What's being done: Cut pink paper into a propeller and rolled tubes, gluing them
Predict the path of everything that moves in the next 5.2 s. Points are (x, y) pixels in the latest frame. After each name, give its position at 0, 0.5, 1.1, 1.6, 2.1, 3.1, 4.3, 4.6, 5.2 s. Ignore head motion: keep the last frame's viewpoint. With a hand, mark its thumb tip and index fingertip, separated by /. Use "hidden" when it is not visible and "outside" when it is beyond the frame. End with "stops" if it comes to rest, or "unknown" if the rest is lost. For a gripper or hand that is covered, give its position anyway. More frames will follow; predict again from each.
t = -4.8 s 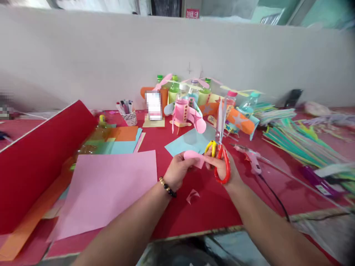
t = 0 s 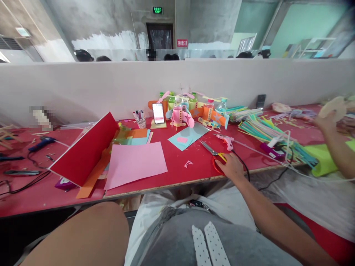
large pink paper sheet: (137, 163) (137, 163) (137, 163) (143, 164) (150, 165) (151, 164) (173, 161) stops
right hand: (218, 160)/(223, 155) (218, 160)/(223, 156) (218, 160)/(223, 156) (218, 160)/(223, 156) (218, 160)/(223, 155) (207, 194)/(200, 187) (197, 176)/(194, 176) (196, 173)/(194, 173) (195, 167)/(199, 170)

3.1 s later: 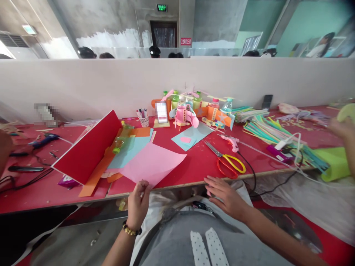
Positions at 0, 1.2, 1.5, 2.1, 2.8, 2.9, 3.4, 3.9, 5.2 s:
large pink paper sheet: (154, 164) (177, 162) stops
left hand: (150, 188)/(149, 188) (165, 188)/(168, 186) (165, 185)/(166, 184) (163, 179)/(161, 180) (163, 179)/(161, 181) (163, 179)/(161, 181) (162, 179)/(162, 175) (187, 187)/(190, 174) (164, 194)/(169, 181)
right hand: (212, 197)/(205, 189) (201, 178)/(198, 177) (200, 174)/(199, 174) (199, 169)/(203, 171) (198, 169)/(204, 172) (198, 170)/(204, 172) (198, 170)/(204, 172) (198, 169)/(203, 171) (198, 186)/(196, 170)

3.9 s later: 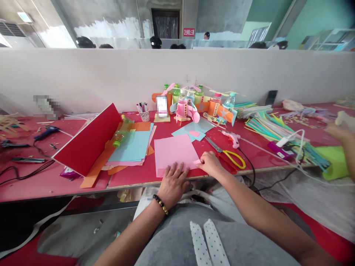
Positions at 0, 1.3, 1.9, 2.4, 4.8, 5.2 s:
scissors with red and yellow handles: (223, 153) (223, 153) (223, 153) (223, 154) (239, 193) (234, 190)
large pink paper sheet: (176, 154) (176, 155) (174, 155) (172, 154) (181, 161) (180, 161)
left hand: (186, 182)/(190, 168) (163, 187)/(169, 175) (163, 188)/(168, 175) (178, 186)/(180, 175) (208, 176)/(207, 164) (207, 177)/(207, 164)
right hand: (197, 165)/(203, 166) (197, 180)/(195, 165) (208, 179)/(206, 167) (229, 164)/(227, 155) (265, 197)/(240, 211) (256, 194)/(232, 204)

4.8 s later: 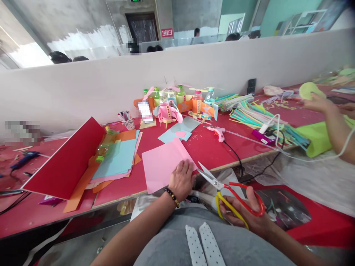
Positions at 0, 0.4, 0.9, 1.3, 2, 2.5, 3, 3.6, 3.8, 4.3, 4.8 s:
scissors with red and yellow handles: (223, 188) (218, 186) (211, 179) (222, 187) (215, 180) (222, 185) (219, 183) (216, 180) (219, 183) (215, 177) (216, 179)
large pink paper sheet: (166, 165) (166, 165) (166, 165) (171, 167) (172, 166) (176, 170) (177, 172) (179, 176) (180, 178) (180, 177) (181, 182)
left hand: (195, 175)/(193, 164) (194, 176)/(193, 164) (194, 177)/(193, 164) (196, 174)/(196, 162) (195, 171)/(193, 159) (198, 173)/(196, 161) (198, 170)/(195, 157) (198, 169)/(196, 156) (198, 167)/(195, 155) (199, 167)/(195, 155) (201, 171)/(199, 159)
right hand: (249, 188)/(226, 206) (241, 186)/(218, 200) (231, 178)/(213, 190) (243, 187)/(223, 208) (233, 178)/(218, 191) (242, 184)/(221, 201) (240, 183)/(219, 199) (235, 180)/(218, 193) (240, 184)/(219, 198) (232, 178)/(213, 190) (233, 180)/(215, 193)

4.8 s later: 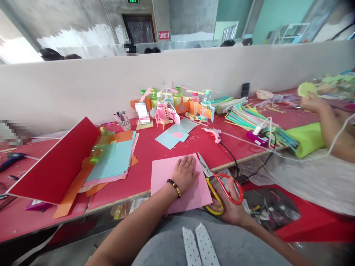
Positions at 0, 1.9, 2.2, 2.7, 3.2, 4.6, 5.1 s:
scissors with red and yellow handles: (214, 179) (211, 170) (209, 161) (210, 155) stops
large pink paper sheet: (179, 183) (160, 182) (160, 183) (161, 182) (160, 183) (146, 170) (146, 170)
pink paper strip: hidden hidden hidden (182, 177) (182, 177) (165, 150) (175, 178)
left hand: (199, 172)/(196, 160) (178, 169)/(177, 158) (178, 170)/(178, 160) (178, 168)/(176, 153) (177, 165)/(175, 159) (162, 147)/(161, 148) (171, 178)/(164, 179)
right hand: (229, 179)/(213, 193) (212, 176)/(213, 175) (212, 170)/(214, 160) (214, 162)/(214, 154) (189, 196)/(190, 190) (188, 182)/(189, 179) (184, 195)/(182, 183)

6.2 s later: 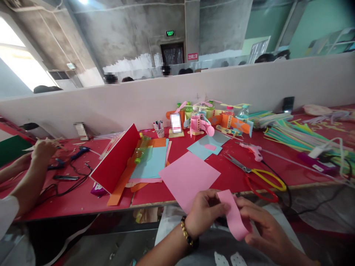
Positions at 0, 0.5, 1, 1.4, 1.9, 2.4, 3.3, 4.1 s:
pink paper strip: (234, 215) (235, 216) (232, 205) (226, 199) (225, 201) (225, 205) (224, 191) (220, 184)
left hand: (231, 207)/(232, 202) (233, 208)/(228, 209) (227, 201)/(224, 205) (223, 198)/(221, 201) (212, 193)/(211, 194) (212, 200)/(206, 201) (185, 155)/(184, 151) (205, 156)/(196, 152)
right hand: (246, 239)/(239, 228) (249, 239)/(243, 231) (244, 227)/(248, 227) (241, 211)/(243, 216) (238, 212)/(242, 216) (239, 211)/(243, 212) (234, 194)/(233, 186) (228, 184)/(226, 177)

